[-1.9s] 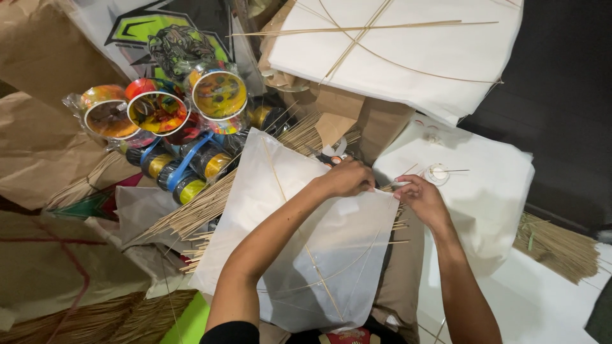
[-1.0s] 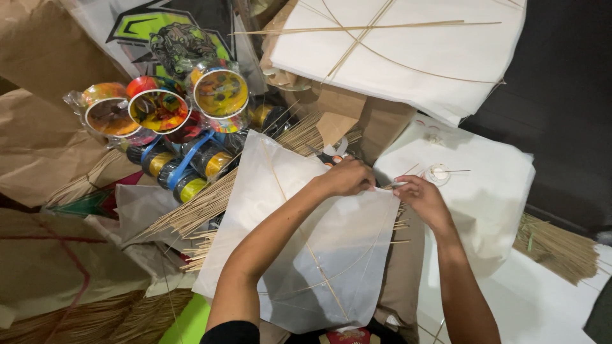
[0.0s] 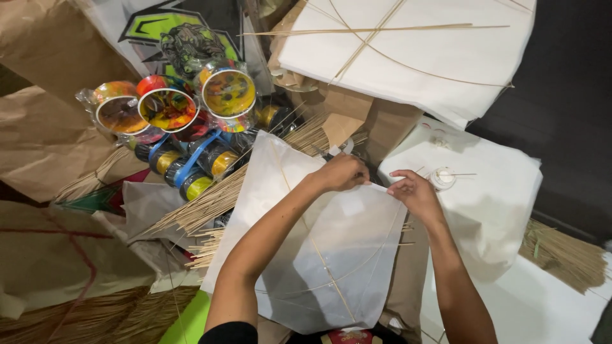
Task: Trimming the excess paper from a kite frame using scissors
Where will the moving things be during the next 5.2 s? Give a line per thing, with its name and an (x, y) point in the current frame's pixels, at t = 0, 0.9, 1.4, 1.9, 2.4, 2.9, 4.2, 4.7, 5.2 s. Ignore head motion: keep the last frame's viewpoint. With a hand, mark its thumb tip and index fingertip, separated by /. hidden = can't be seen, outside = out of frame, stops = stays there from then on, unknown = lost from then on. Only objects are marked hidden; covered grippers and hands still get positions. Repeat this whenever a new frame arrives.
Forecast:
left hand: (364, 180)/(365, 181) (336, 174)/(339, 168) (323, 167)/(326, 162) (312, 160)/(314, 159) (310, 162)/(312, 159) (302, 161)/(303, 158) (269, 149)/(271, 146) stops
right hand: (390, 195)/(390, 176) (394, 195)/(394, 174) (395, 195)/(396, 174) (395, 195)/(395, 174) (384, 180)/(386, 159) (330, 171)/(328, 154) (329, 171)/(326, 154) (308, 158)/(308, 142) (291, 158)/(287, 143)

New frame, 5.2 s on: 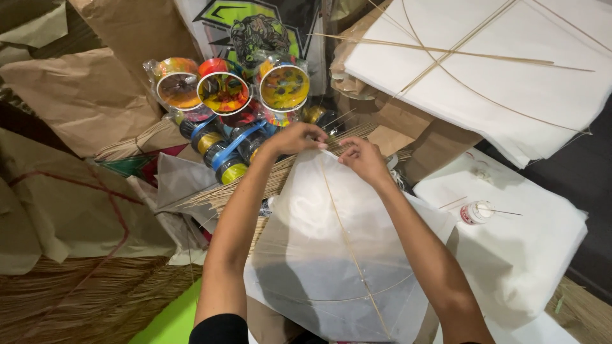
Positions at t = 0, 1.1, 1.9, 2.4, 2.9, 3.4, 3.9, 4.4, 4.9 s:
left hand: (324, 150)/(325, 143) (316, 144)/(314, 144) (319, 143)/(315, 145) (316, 147)/(315, 144) (316, 138)/(315, 141) (308, 120)/(312, 132) (337, 152)/(338, 145) (332, 157)/(332, 155) (341, 162)/(340, 158)

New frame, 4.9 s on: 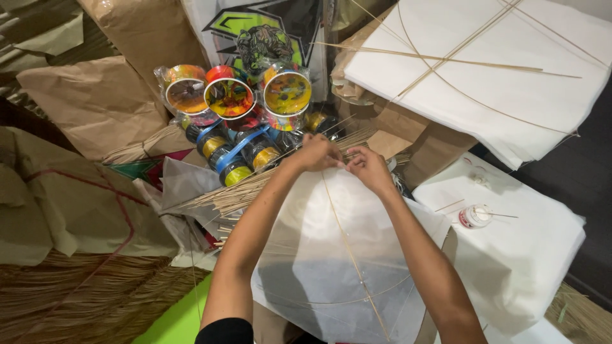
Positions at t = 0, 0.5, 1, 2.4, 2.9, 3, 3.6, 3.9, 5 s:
left hand: (340, 166)/(339, 162) (342, 163)/(343, 161) (339, 161)/(341, 159) (334, 159)/(334, 158) (330, 159)/(331, 158) (329, 158)/(330, 158) (338, 165)/(341, 163) (338, 164)/(340, 162) (314, 163)/(316, 161)
right hand: (351, 168)/(348, 153) (350, 168)/(350, 151) (354, 169)/(352, 152) (373, 176)/(372, 160) (380, 177)/(382, 161) (383, 177)/(383, 161) (387, 176)/(386, 163) (389, 178)/(387, 164) (411, 178)/(410, 161)

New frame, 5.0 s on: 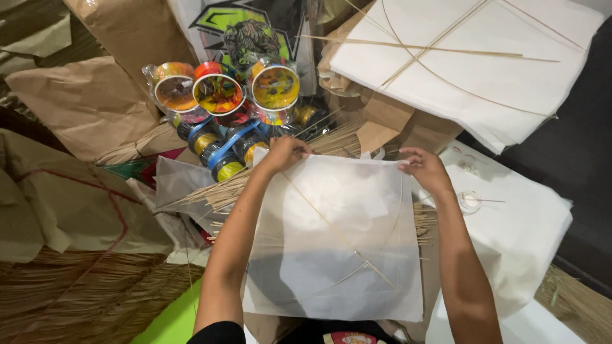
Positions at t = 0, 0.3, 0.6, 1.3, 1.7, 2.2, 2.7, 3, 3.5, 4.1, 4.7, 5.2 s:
translucent white kite with bamboo frame: (334, 236) (332, 236) (330, 235) (327, 238) (326, 238) (326, 242) (337, 239) (338, 243) (345, 245) (347, 233) (328, 235) (335, 240)
left hand: (307, 157)/(308, 155) (325, 160)/(325, 143) (378, 170)/(381, 158) (379, 168)/(382, 166) (385, 169)/(386, 169) (382, 170)/(382, 170) (333, 164)/(333, 164) (312, 163)/(310, 164) (283, 164)/(283, 163) (266, 160)/(260, 148) (248, 159)/(241, 154) (249, 169)/(250, 165)
right hand: (402, 169)/(401, 152) (396, 166)/(401, 152) (397, 162)/(402, 149) (399, 165)/(403, 150) (400, 165)/(403, 152) (397, 168)/(402, 155) (405, 169)/(411, 153) (405, 169)/(412, 154) (408, 168)/(415, 153) (427, 150)/(421, 144) (329, 167)/(332, 154) (272, 173)/(271, 165)

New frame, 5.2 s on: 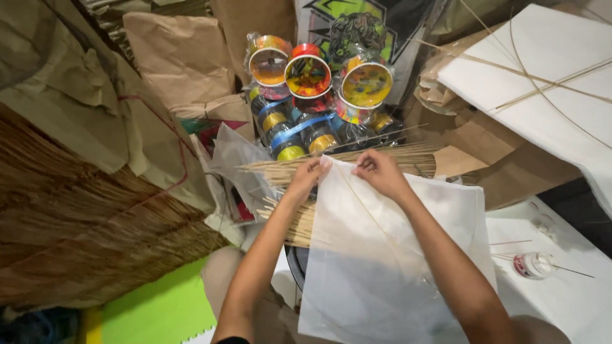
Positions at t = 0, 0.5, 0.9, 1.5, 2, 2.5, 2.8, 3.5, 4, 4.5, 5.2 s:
translucent white kite with bamboo frame: (399, 260) (404, 248) (404, 244) (402, 247) (398, 239) (399, 236) (402, 241) (413, 254) (406, 256) (406, 246) (403, 252)
left hand: (330, 163)/(329, 159) (325, 160)/(325, 154) (329, 163)/(328, 157) (333, 158)/(333, 156) (369, 195)/(364, 200) (408, 235)/(409, 235) (406, 231)/(408, 230) (397, 231)/(400, 229) (336, 189)/(335, 184) (329, 187)/(325, 173) (332, 195)/(330, 184)
right hand: (356, 174)/(358, 165) (347, 172)/(345, 158) (337, 160)/(338, 155) (367, 161)/(366, 161) (515, 223)/(519, 224) (516, 246)/(524, 243) (517, 257)/(531, 251) (525, 264)/(538, 261) (551, 258)/(555, 260) (560, 248)/(558, 255) (518, 259)/(505, 272)

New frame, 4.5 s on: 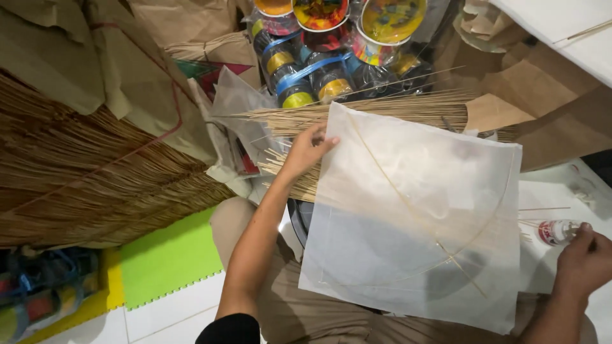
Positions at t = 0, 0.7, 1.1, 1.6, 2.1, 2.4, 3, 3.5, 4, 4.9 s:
translucent white kite with bamboo frame: (416, 212) (412, 218) (397, 210) (378, 176) (359, 154) (349, 145) (342, 148) (358, 158) (365, 159) (364, 170)
left hand: (336, 142)/(332, 126) (339, 152)/(338, 139) (330, 144)/(326, 133) (300, 121)/(296, 115) (271, 123)/(268, 120) (258, 127)/(256, 124) (252, 140)/(250, 137) (258, 158)/(258, 156) (256, 152)/(236, 137) (260, 190)/(261, 180)
right hand: (588, 225)/(583, 232) (536, 233)/(519, 245) (579, 236)/(576, 235) (582, 235)/(584, 240) (586, 233)/(582, 241) (572, 229)/(581, 227) (553, 200)/(550, 203) (522, 177)/(522, 181) (493, 157)/(468, 174) (421, 173)/(448, 148)

